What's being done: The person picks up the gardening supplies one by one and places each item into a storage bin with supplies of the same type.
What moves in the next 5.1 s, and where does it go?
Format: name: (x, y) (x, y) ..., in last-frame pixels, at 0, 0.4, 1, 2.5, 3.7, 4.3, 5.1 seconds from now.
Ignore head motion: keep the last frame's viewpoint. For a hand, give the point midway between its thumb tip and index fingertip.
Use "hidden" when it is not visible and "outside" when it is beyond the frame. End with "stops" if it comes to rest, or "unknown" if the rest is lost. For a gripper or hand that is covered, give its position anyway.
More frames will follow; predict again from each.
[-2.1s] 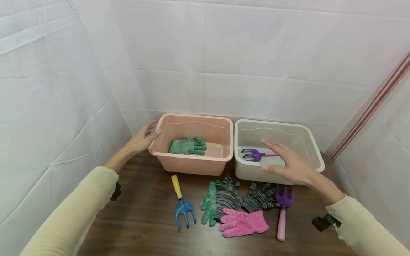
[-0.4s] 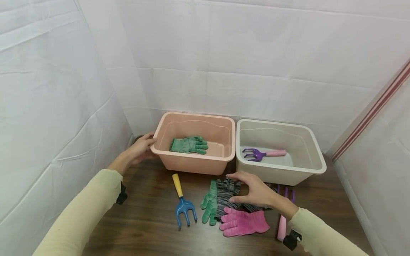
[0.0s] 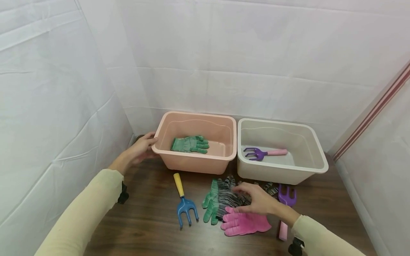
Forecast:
pink gardening glove: (246, 223) (246, 223) (246, 223) (241, 222) (240, 214) (238, 197) (231, 182)
right hand: (228, 196) (232, 206) (234, 208) (233, 215) (237, 206) (236, 191) (228, 175)

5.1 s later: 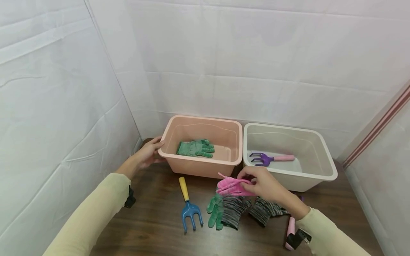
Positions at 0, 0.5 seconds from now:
pink gardening glove: (236, 187) (229, 174)
right hand: (233, 180) (229, 168)

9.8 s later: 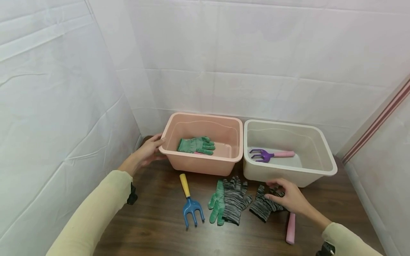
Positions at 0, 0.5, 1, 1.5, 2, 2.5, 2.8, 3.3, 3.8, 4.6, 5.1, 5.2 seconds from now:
black and gray knit glove: (267, 203) (267, 203) (264, 203) (263, 203) (263, 203) (263, 202) (262, 201) (259, 201) (253, 196) (241, 195) (237, 193) (237, 191)
right hand: (259, 186) (259, 188) (255, 192) (254, 194) (254, 195) (255, 194) (255, 194) (253, 191) (247, 188) (238, 186) (231, 180) (230, 178)

